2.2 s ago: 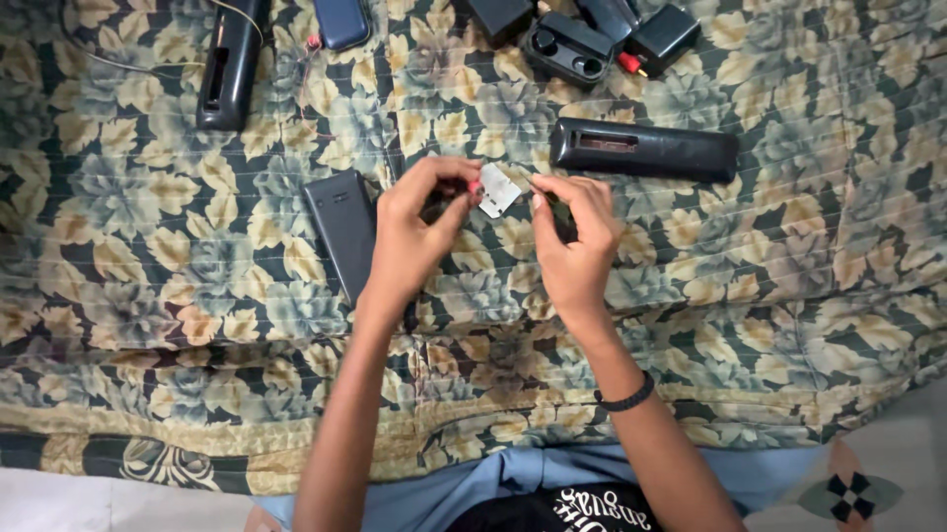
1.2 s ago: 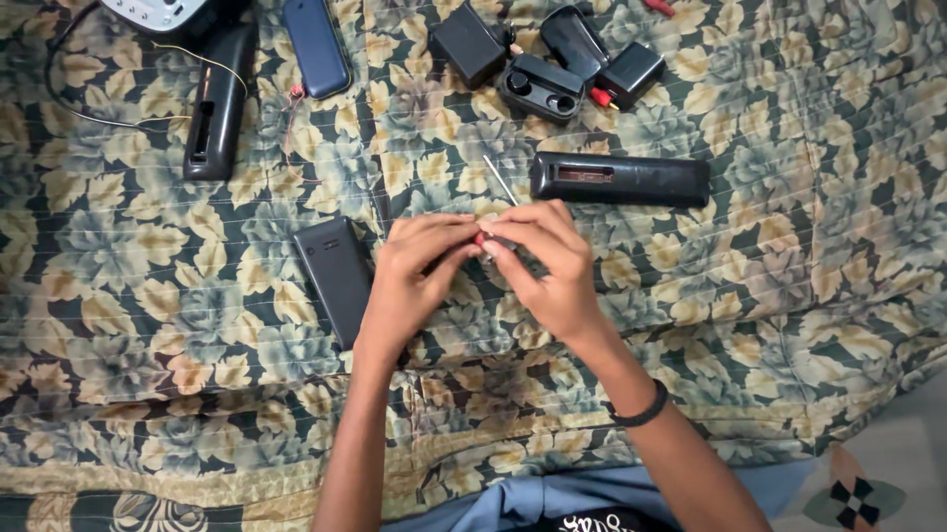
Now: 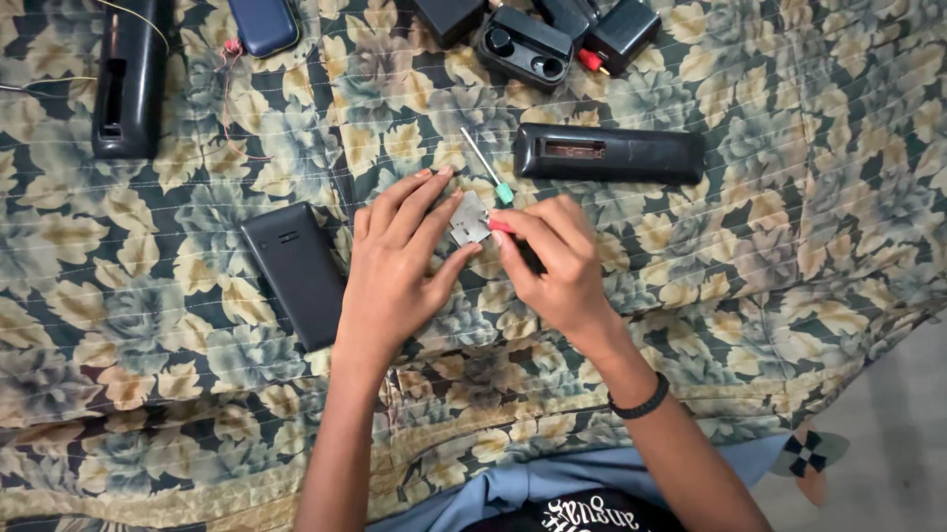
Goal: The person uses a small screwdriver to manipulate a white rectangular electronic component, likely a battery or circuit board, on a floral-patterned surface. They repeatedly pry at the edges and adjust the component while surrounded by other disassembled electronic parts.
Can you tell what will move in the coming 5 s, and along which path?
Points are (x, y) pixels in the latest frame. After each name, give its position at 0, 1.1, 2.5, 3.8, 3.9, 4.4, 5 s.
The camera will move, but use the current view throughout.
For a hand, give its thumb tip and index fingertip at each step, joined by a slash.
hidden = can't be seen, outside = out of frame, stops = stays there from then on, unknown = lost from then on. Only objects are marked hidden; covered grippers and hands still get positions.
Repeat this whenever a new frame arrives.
short red-handled tool: (499, 226) (498, 227) (491, 200) (482, 207) (490, 198) (487, 202) (473, 216)
left hand: (474, 250)/(457, 195) (475, 253)/(455, 200) (475, 251)/(455, 195) (475, 250)/(448, 193) (475, 250)/(448, 192) (474, 244)/(434, 180) (472, 240)/(432, 196)
right hand: (501, 231)/(499, 215) (499, 232)/(499, 214) (502, 201)/(493, 189) (494, 206)/(486, 193) (502, 202)/(496, 187) (498, 207)/(498, 196) (479, 223)/(485, 220)

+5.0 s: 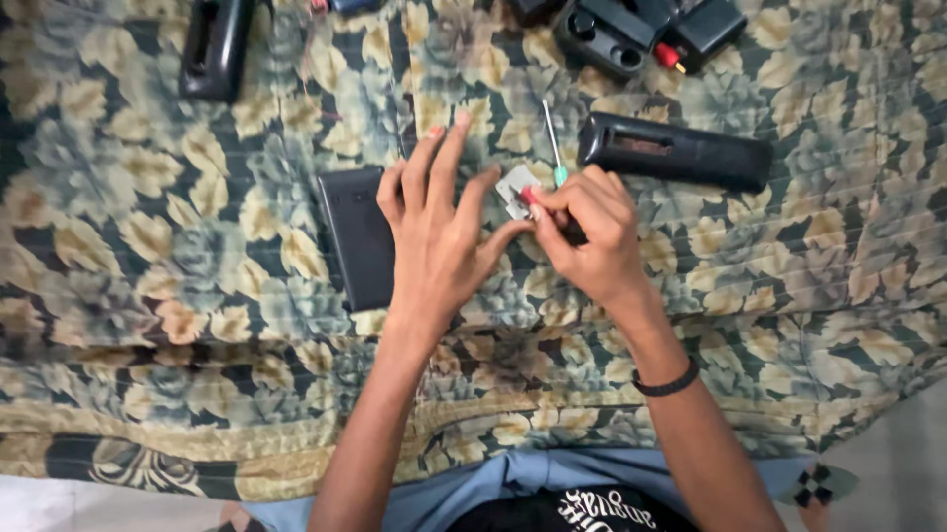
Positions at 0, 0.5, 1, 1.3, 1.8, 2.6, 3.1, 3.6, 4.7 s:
small silver metal plate: (516, 191) (517, 179) (519, 176) (518, 173) (512, 171) (511, 177) (509, 177) (515, 177) (497, 182)
short red-handled tool: (530, 197) (549, 189) (550, 186) (533, 186) (541, 183) (525, 194) (519, 194) (556, 196) (599, 186)
left hand: (524, 221)/(491, 172) (517, 210)/(494, 157) (520, 208)/(496, 156) (517, 210)/(502, 154) (515, 205)/(492, 153) (511, 212)/(489, 161) (508, 209)/(485, 163) (520, 207)/(492, 157) (478, 213)/(495, 191)
right hand: (534, 204)/(542, 202) (569, 195)/(563, 178) (558, 194)/(560, 176) (542, 191)/(546, 172) (534, 188)/(541, 171) (526, 203)/(525, 180) (515, 204)/(517, 187) (552, 200)/(550, 182) (603, 192)/(599, 175)

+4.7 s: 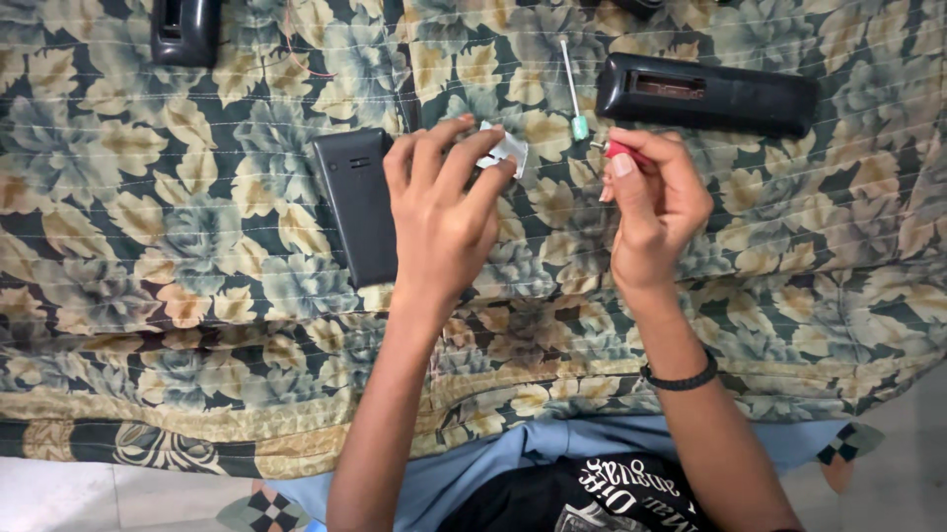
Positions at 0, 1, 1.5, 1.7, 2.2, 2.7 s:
small silver metal plate: (505, 151) (504, 135) (475, 109) (451, 102) (495, 72) (551, 45)
short red-handled tool: (618, 151) (582, 133) (518, 8) stops
green-handled screwdriver: (573, 93) (573, 93) (573, 93) (573, 93) (581, 85) (629, 108)
left hand: (484, 186)/(502, 161) (503, 183)/(505, 135) (452, 91)/(444, 71) (464, 81)/(449, 50) (485, 89)/(467, 35) (550, 71)/(539, 5)
right hand: (624, 158)/(619, 138) (591, 150)/(594, 120) (623, 49)/outside (623, 133)/(653, 91) (604, 110)/(621, 100) (657, 119)/(677, 101)

